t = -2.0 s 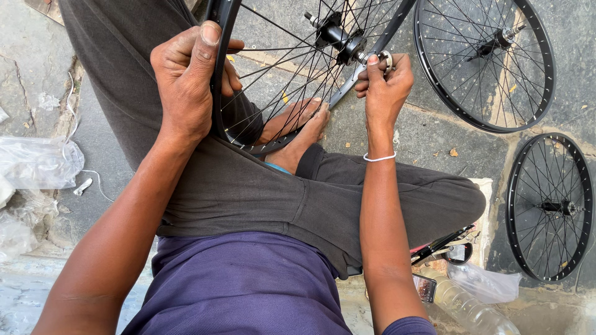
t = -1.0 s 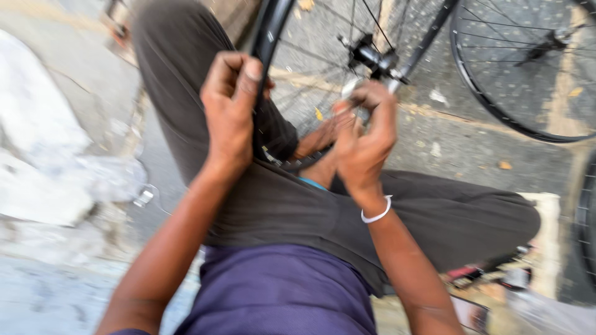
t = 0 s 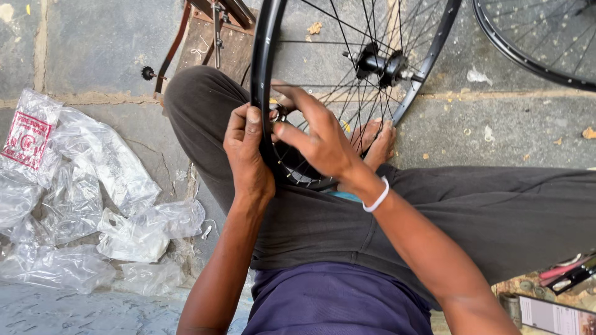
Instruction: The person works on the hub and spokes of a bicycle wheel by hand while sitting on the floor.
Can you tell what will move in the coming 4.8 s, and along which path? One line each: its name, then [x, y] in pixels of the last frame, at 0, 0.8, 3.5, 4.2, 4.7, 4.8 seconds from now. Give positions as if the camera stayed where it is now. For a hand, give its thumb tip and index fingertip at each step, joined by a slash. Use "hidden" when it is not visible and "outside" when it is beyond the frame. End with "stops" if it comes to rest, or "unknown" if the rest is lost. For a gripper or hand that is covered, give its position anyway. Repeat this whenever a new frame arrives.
black spoked bicycle wheel: [377, 65] [364, 61] [422, 55] [363, 58] [357, 61] [357, 63]
round metal spoke wrench: [277, 114] [272, 121] hidden [277, 123] [267, 119] [268, 120]
left hand: [251, 112]/[261, 111] [246, 118]/[249, 118] [300, 99]/[304, 105] [252, 120]/[259, 121] [241, 124]/[252, 136] [243, 125]/[253, 137]
right hand: [277, 126]/[272, 94] [271, 130]/[267, 102] [294, 127]/[301, 103] [285, 129]/[282, 102] [266, 139]/[269, 94] [268, 135]/[274, 99]

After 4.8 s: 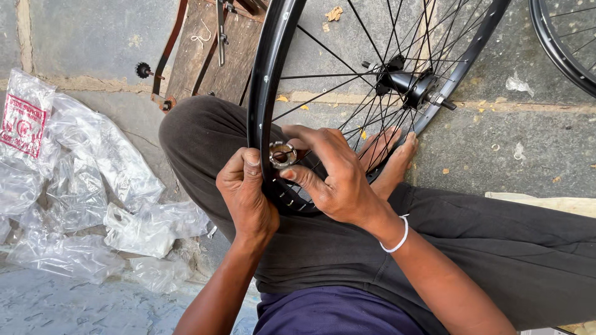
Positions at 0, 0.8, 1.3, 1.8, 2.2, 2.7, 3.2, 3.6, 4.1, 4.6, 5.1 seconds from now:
round metal spoke wrench: [282, 154] [278, 159] [291, 141] [279, 137] [273, 143] [268, 136] [275, 138] [278, 127] [282, 148] [275, 150] [279, 151]
left hand: [252, 153]/[265, 164] [248, 156]/[256, 150] [249, 117]/[268, 138] [245, 143]/[257, 153] [239, 142]/[248, 136] [240, 136]/[249, 135] [250, 137]/[261, 131] [228, 118]/[256, 123] [250, 151]/[267, 154] [243, 150]/[257, 142] [247, 149]/[261, 141]
right hand: [281, 173]/[290, 127] [284, 174]/[277, 130] [288, 150]/[299, 135] [285, 156]/[273, 123] [277, 155]/[266, 116] [285, 145]/[281, 124] [283, 143]/[290, 131] [279, 144]/[286, 127] [290, 162]/[288, 129] [287, 169]/[289, 146] [285, 166]/[279, 132]

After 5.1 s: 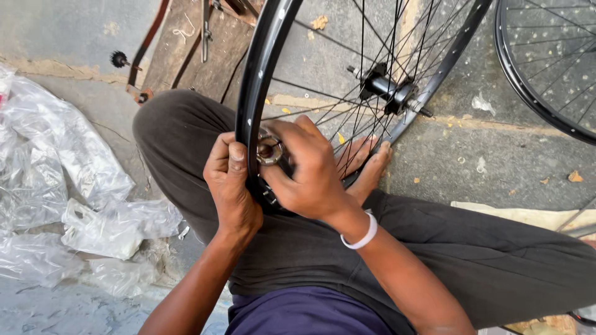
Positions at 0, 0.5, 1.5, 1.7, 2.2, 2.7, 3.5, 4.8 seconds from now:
round metal spoke wrench: [268, 150] [271, 150] [272, 151] [290, 139] [267, 139] [263, 141] [265, 144] [278, 160]
left hand: [236, 146]/[249, 140] [241, 145]/[252, 137] [235, 137]/[246, 130] [227, 101]/[252, 115] [232, 135]/[242, 136] [232, 136]/[240, 133] [225, 122]/[238, 119] [252, 153]/[260, 148]
right hand: [273, 165]/[270, 131] [281, 150]/[274, 131] [277, 162]/[280, 145] [288, 150]/[293, 136] [279, 164]/[279, 121] [269, 164]/[260, 124] [261, 163]/[268, 135] [279, 180]/[277, 136]

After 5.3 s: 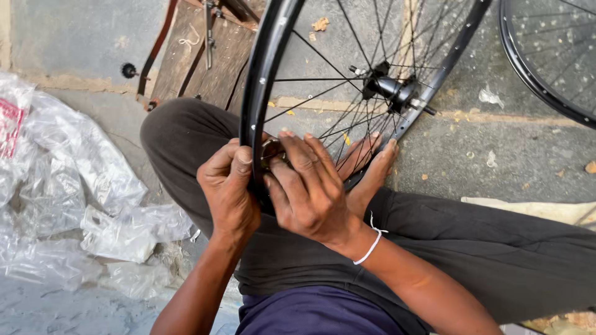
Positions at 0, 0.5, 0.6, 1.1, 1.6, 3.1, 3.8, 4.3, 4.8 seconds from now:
black spoked bicycle wheel: [386, 87] [385, 86] [387, 90] [390, 89] [390, 92] [387, 92] [389, 99] [393, 99] [397, 98]
round metal spoke wrench: [273, 152] [290, 135] [303, 130] [268, 137] [267, 138] [275, 151] [274, 143] [314, 132] [275, 154]
left hand: [247, 152]/[260, 150] [235, 114]/[253, 128] [241, 111]/[256, 131] [237, 134]/[245, 129] [236, 137]/[245, 134] [245, 151]/[253, 143] [250, 151]/[265, 140] [246, 114]/[262, 137] [245, 148]/[254, 149]
right hand: [274, 172]/[282, 160] [284, 153]/[298, 137] [292, 146]/[311, 124] [277, 154]/[273, 128] [272, 136]/[270, 117] [284, 172]/[279, 150] [279, 164]/[287, 155] [305, 149]/[320, 130] [285, 168]/[286, 143]

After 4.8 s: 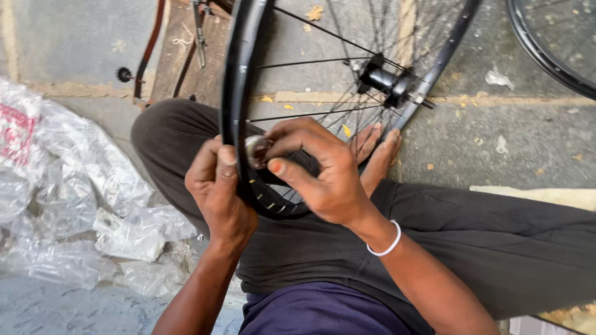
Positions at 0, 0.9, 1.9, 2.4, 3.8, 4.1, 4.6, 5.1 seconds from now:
round metal spoke wrench: [258, 151] [258, 148] [268, 139] [263, 146] [267, 154] [272, 150] [270, 142] [266, 143]
left hand: [226, 147]/[238, 146] [224, 148]/[236, 141] [238, 148]/[253, 140] [233, 135]/[247, 128] [241, 148]/[251, 147] [240, 141]/[257, 142] [236, 140]/[258, 136] [233, 140]/[248, 151]
right hand: [269, 165]/[269, 138] [262, 149]/[262, 130] [262, 154]/[273, 144] [269, 143]/[276, 136] [276, 152]/[282, 141] [277, 153]/[281, 146] [283, 148]/[284, 133] [267, 145]/[269, 131]

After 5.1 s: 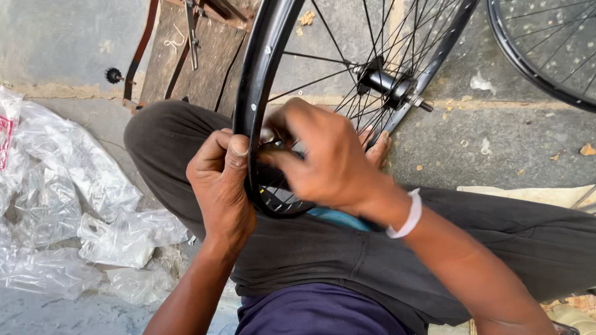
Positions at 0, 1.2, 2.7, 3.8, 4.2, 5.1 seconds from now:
black spoked bicycle wheel: [380, 82] [384, 82] [379, 94] [389, 83] [379, 86] [384, 84]
round metal spoke wrench: [270, 141] [270, 146] [293, 136] [264, 131] [254, 134] [257, 124]
left hand: [239, 137]/[252, 149] [244, 138]/[251, 143] [231, 100]/[240, 131] [228, 126]/[235, 124] [221, 132]/[228, 126] [228, 123]/[240, 115]
right hand: [271, 144]/[274, 130] [276, 145]/[281, 133] [286, 147]/[294, 129] [267, 131]/[263, 105] [263, 139]/[250, 108] [260, 131]/[269, 120]

